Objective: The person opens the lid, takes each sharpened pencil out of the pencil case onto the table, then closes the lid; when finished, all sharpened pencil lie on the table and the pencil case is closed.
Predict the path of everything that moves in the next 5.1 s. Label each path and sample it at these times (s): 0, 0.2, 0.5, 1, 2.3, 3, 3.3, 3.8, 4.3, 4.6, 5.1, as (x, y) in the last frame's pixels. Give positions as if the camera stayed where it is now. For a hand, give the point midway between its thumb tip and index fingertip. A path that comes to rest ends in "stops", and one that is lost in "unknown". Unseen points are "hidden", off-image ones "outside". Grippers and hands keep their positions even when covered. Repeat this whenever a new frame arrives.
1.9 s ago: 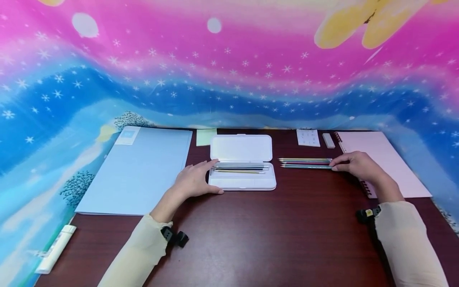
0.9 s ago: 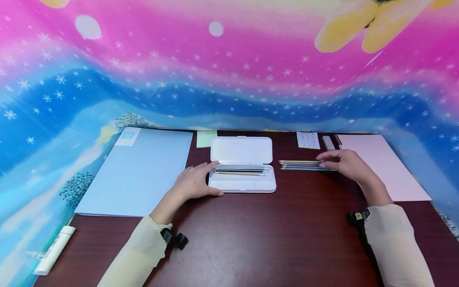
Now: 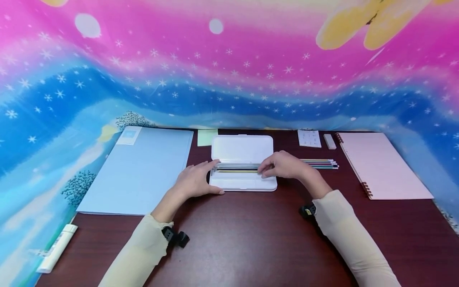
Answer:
yellow pencil: (241, 171) (241, 171) (240, 171) (240, 173) (281, 158) (310, 162) (311, 165) stops
right hand: (256, 175) (255, 177) (254, 173) (254, 173) (296, 160) (322, 163) (323, 166) (323, 169) (322, 169) (318, 163) (284, 160)

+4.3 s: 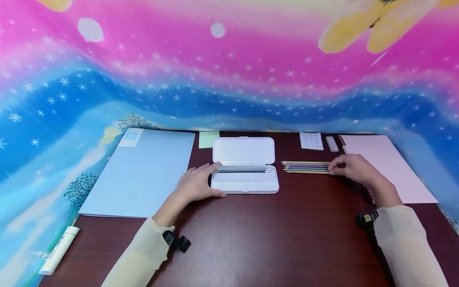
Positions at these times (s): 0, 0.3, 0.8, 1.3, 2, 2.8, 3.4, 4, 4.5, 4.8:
dark navy pencil: (244, 171) (244, 171) (244, 171) (244, 171) (243, 176) (296, 163) (311, 168) (312, 172) stops
right hand: (324, 171) (320, 166) (286, 163) (261, 171) (260, 173) (317, 161) (334, 169) (331, 172) stops

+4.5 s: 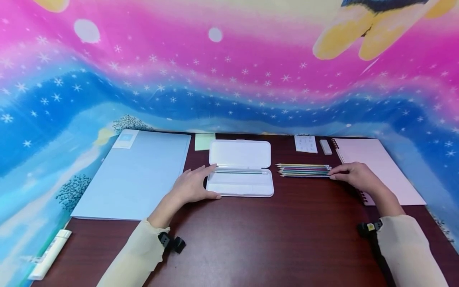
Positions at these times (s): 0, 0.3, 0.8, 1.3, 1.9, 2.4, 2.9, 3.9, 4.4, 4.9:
gray-green pencil: (240, 172) (240, 172) (240, 172) (240, 172) (240, 172) (239, 178) (252, 174) (304, 170) (306, 177) (306, 178)
right hand: (324, 176) (324, 175) (318, 160) (273, 162) (258, 175) (257, 178) (272, 168) (324, 172) (325, 176) (325, 178)

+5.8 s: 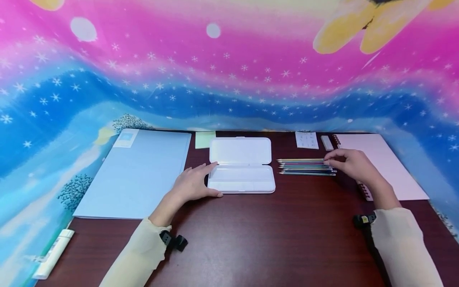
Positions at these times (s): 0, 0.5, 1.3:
right hand: (320, 162) (292, 146) (270, 151)

